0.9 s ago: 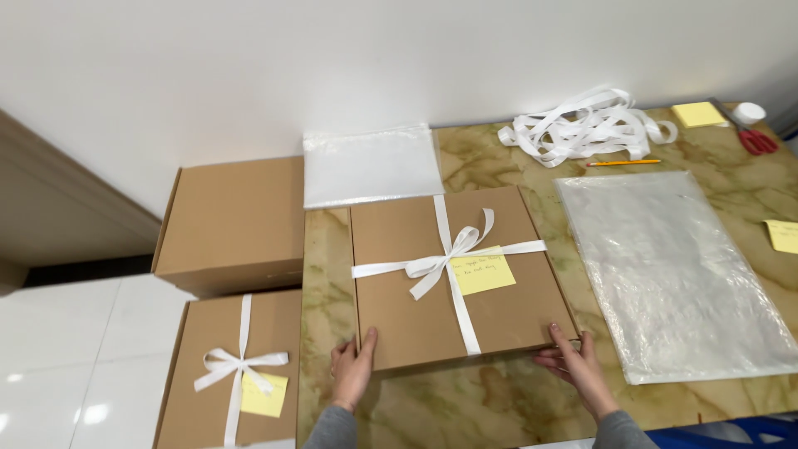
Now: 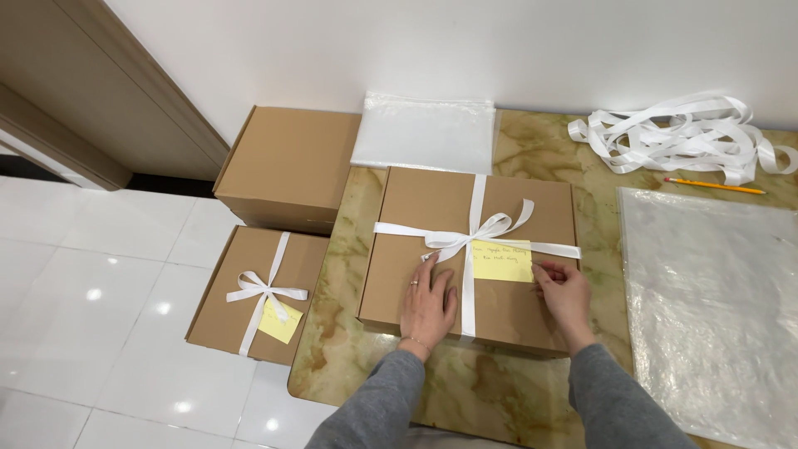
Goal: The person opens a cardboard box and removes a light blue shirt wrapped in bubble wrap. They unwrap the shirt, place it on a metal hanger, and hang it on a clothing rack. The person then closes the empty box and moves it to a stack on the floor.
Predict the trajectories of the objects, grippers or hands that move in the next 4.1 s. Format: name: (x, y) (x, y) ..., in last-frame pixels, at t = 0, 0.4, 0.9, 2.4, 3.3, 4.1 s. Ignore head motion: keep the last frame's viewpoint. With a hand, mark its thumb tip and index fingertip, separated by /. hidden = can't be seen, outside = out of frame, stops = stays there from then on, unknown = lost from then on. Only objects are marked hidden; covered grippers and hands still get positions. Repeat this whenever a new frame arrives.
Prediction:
yellow sticky note with handwriting: (501, 261) (501, 264) (504, 265) outside outside outside
left hand: (452, 290)/(449, 273) (451, 294)/(451, 280) (454, 295)/(457, 283) outside outside (779, 306)/(792, 303)
right hand: (531, 267)/(542, 266) (530, 269)/(540, 270) (527, 265)/(533, 274) outside outside outside

